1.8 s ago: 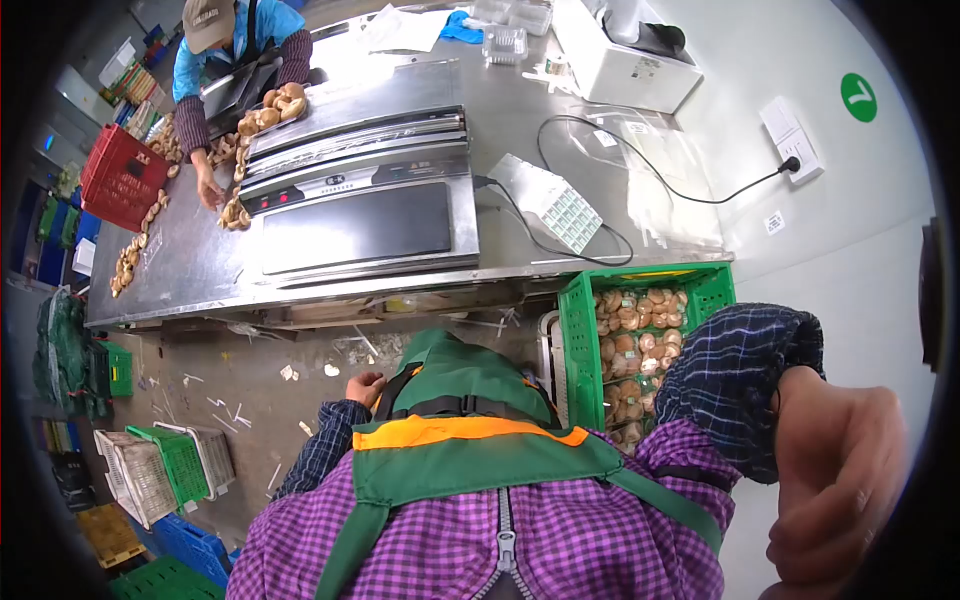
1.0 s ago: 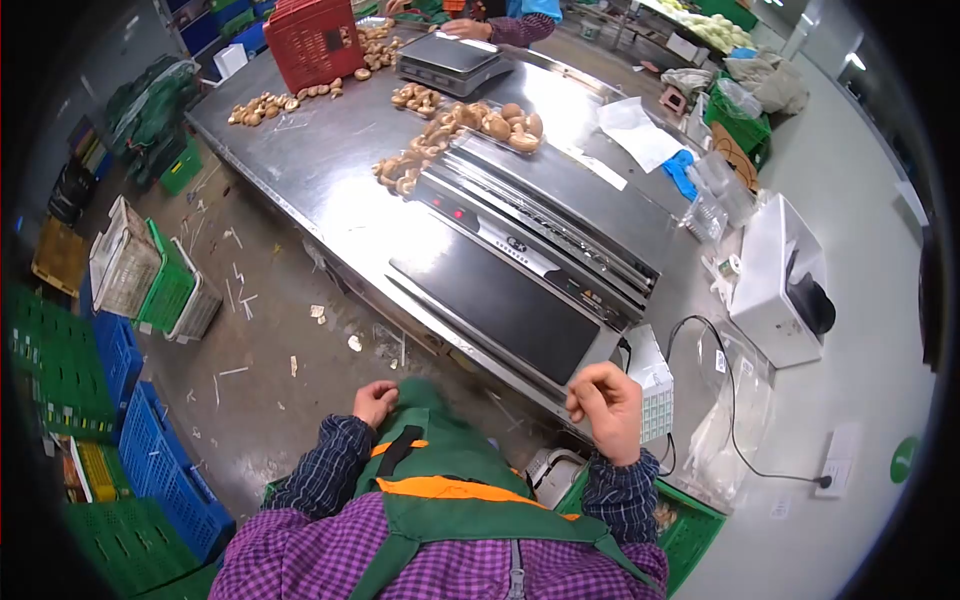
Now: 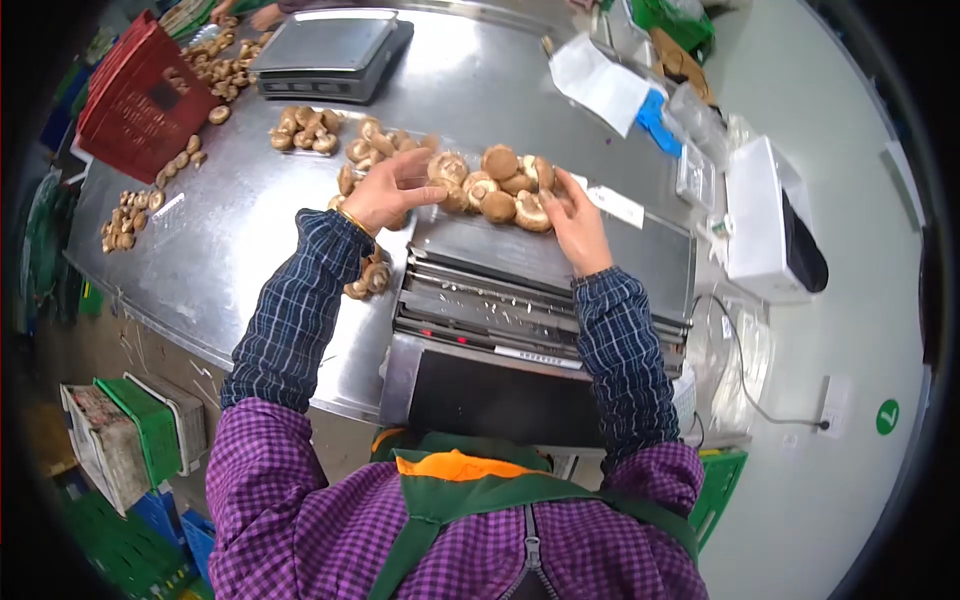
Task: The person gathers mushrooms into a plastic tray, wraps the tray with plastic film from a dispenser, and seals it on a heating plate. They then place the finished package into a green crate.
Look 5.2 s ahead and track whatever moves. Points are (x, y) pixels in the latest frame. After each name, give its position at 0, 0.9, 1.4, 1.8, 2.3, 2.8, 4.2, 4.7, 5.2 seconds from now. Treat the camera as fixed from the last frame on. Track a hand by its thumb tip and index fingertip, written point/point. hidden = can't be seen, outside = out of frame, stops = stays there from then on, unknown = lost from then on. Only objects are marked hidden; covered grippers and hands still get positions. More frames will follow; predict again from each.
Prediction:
clear tray of mushrooms: (492, 187) (587, 261) (587, 261) (588, 278) (544, 416) (517, 461) (695, 477) hidden hidden
clear plastic wrapping film: (502, 307) (550, 322) (619, 218) (565, 284) (544, 310) stops
left hand: (443, 193)/(427, 152) (477, 317)/(465, 275) (552, 120)/(581, 140) (549, 223)/(548, 247) (496, 376)/(502, 401) (437, 435)/(442, 451) (646, 470)/(649, 455) (637, 465)/(638, 450) (404, 349)/(404, 335)
right hand: (544, 195)/(556, 176) (648, 341)/(648, 336) (755, 237)/(744, 207) (628, 291)/(639, 253) (594, 422)/(587, 396) (600, 452)/(593, 450) (703, 489)/(698, 489) (708, 467)/(709, 463) (673, 412)/(672, 401)

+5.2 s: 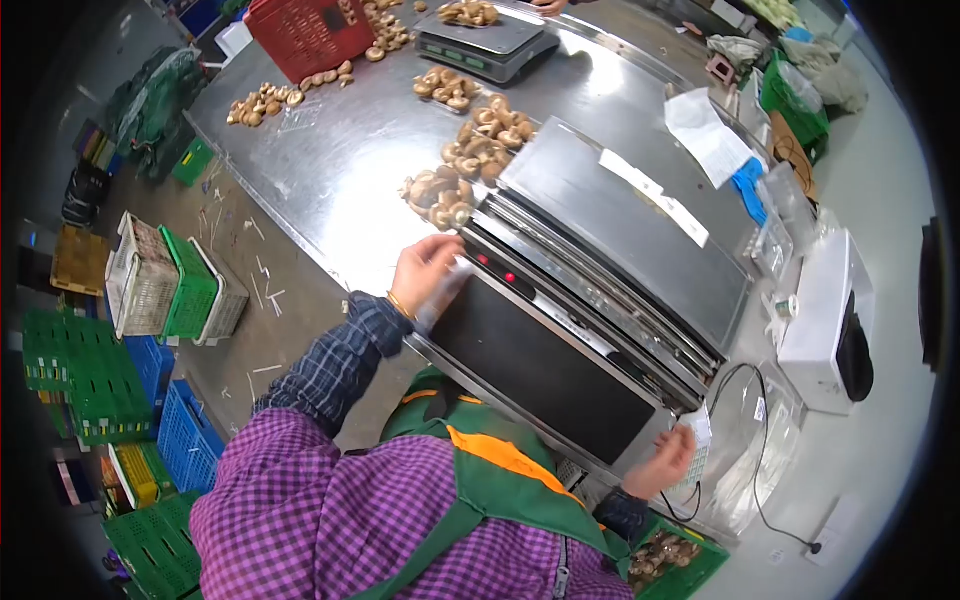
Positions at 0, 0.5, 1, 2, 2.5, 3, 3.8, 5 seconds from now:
clear tray of mushrooms: (438, 196) (448, 207) (392, 227) (640, 239) (644, 240) (644, 240) (557, 375) (553, 475)
clear plastic wrapping film: (593, 292) (593, 292) (593, 292) (593, 292) (582, 311) (664, 203) (582, 316) (592, 293)
left hand: (457, 252)/(463, 244) (417, 177)/(420, 176) (359, 209)/(362, 206) (582, 206)/(583, 200) (520, 270)/(522, 235) (630, 118)/(632, 133) (532, 321)/(530, 351) (540, 429)/(547, 425)
right hand: (680, 438)/(683, 428) (416, 292)/(410, 282) (427, 239)/(441, 221) (684, 299)/(695, 286) (669, 364)/(668, 357) (768, 226)/(761, 209) (599, 394)/(603, 386) (554, 488)/(549, 455)

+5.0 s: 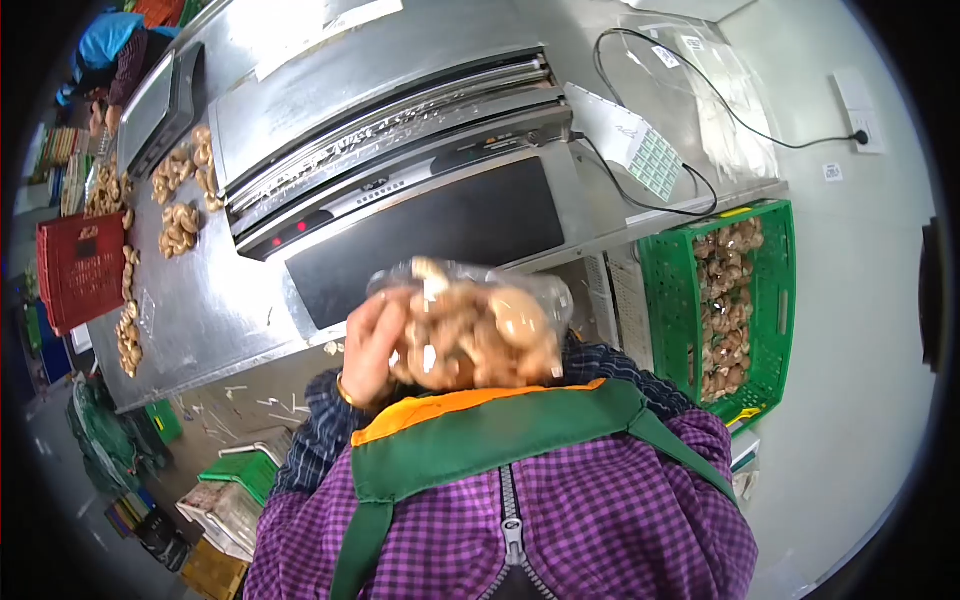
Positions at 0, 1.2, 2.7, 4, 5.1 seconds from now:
clear tray of mushrooms: (474, 330) (741, 275) hidden hidden hidden
clear tray of mushrooms: hidden hidden (239, 244) (305, 78) (285, 80)
clear plastic wrapping film: (390, 150) (390, 150) (390, 150) (390, 150) (364, 197)
left hand: (401, 312)/(416, 296) (587, 252)/(581, 242) (233, 281)/(228, 275) (271, 138)/(264, 124) (250, 269)/(258, 245)
right hand: (473, 348)/(438, 322) (756, 289)/(756, 292) (243, 292)/(231, 266) (406, 60)/(406, 44) (467, 139)/(446, 138)

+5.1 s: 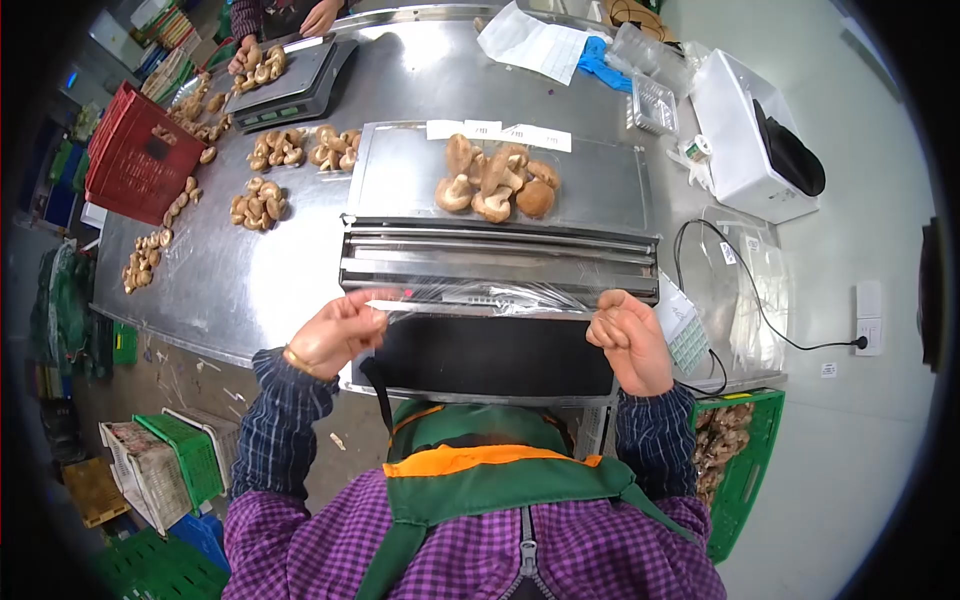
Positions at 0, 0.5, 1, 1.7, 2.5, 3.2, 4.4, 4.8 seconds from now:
clear tray of mushrooms: (498, 180) (496, 186) (494, 348) (444, 391) (447, 398) (472, 406) (555, 432) (661, 419)
clear plastic wrapping film: (487, 300) (496, 183) (495, 280) (499, 252) stops
left hand: (380, 315)/(387, 294) (442, 130)/(439, 136) (430, 278)/(452, 301) (382, 370)/(395, 389) (383, 384)/(397, 400) (398, 383)/(410, 397) (536, 430)/(546, 433) (672, 440)/(677, 430)
right hand: (613, 311)/(602, 305) (555, 133)/(551, 122) (563, 297)/(549, 313) (636, 362)/(627, 362) (546, 386)/(544, 391) (600, 380)/(592, 386) (673, 436)/(628, 394) (707, 482)/(703, 446)

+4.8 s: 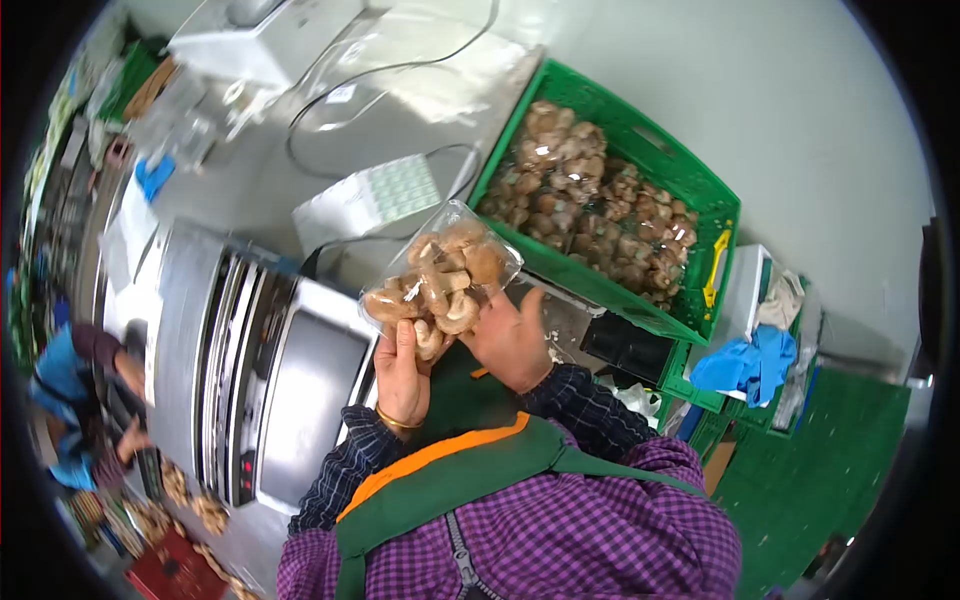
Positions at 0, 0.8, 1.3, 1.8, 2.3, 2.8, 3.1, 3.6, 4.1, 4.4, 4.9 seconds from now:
clear tray of mushrooms: (441, 279) (621, 185) hidden hidden hidden hidden hidden hidden hidden hidden hidden
clear tray of mushrooms: (210, 513) (210, 513) (210, 513) (210, 513) (222, 495) (262, 510) (280, 528) (198, 496) (180, 368) (177, 370) (174, 378)
left hand: (412, 326)/(419, 302) (425, 302)/(422, 294) (300, 387)/(302, 370) (228, 535)/(228, 533) (204, 516)/(204, 514) (257, 536)/(255, 535) (277, 552)/(275, 551) (194, 531)/(195, 528) (161, 409)/(159, 405) (150, 388)/(135, 371) (153, 410)/(146, 398)
right hand: (525, 278)/(466, 266) (639, 178)/(646, 184) (497, 143)/(498, 136) (242, 490)/(243, 493) (261, 529)/(264, 528) (260, 513)/(252, 501) (274, 512)/(263, 503) (190, 480)/(178, 466) (182, 341)/(175, 328) stops

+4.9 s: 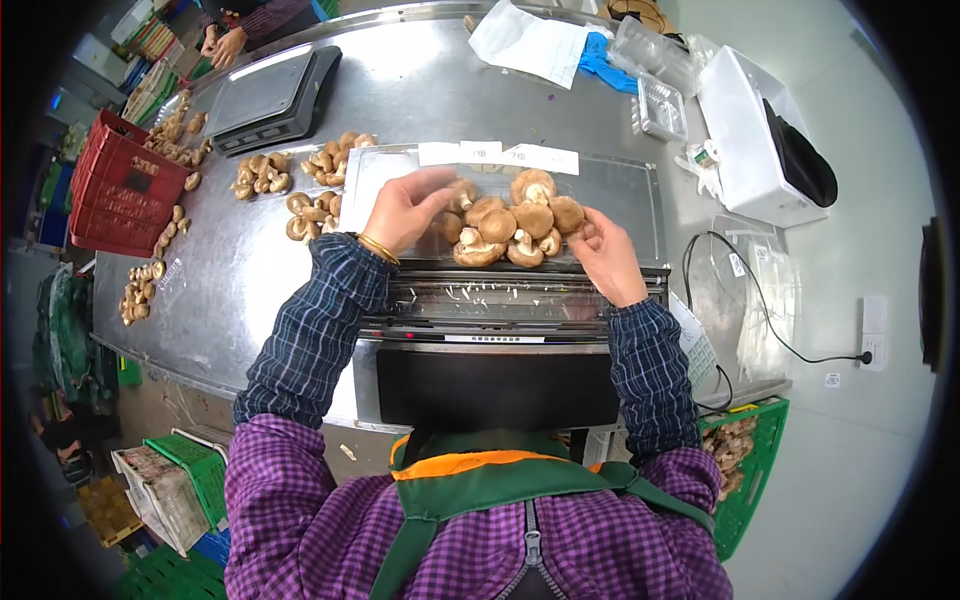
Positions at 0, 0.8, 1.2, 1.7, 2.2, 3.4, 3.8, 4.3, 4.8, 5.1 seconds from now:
clear tray of mushrooms: (510, 220) (510, 225) (510, 225) (517, 224) (516, 391) (510, 496) (575, 482) (709, 473) (701, 521) (698, 517)
clear plastic wrapping film: (495, 300) (495, 303) (518, 370) (511, 234) (508, 319) (526, 295) (526, 295) (526, 295) hidden hidden
left hand: (450, 191)/(453, 167) (410, 298)/(393, 284) (385, 400)/(390, 373) (460, 178)/(460, 177) (463, 368)/(464, 377) (499, 463)/(503, 456) (522, 477)/(523, 454) (643, 496)/(649, 474) (633, 472)/(627, 458) (629, 466)/(621, 452)
right hand: (574, 239)/(574, 214) (589, 296)/(602, 295) (654, 363)/(647, 360) (565, 203)/(568, 168) (565, 397)/(558, 354) (536, 481)/(516, 475) (667, 453)/(630, 430) (711, 495)/(711, 481) (711, 536)/(707, 533) (707, 525)/(703, 526)

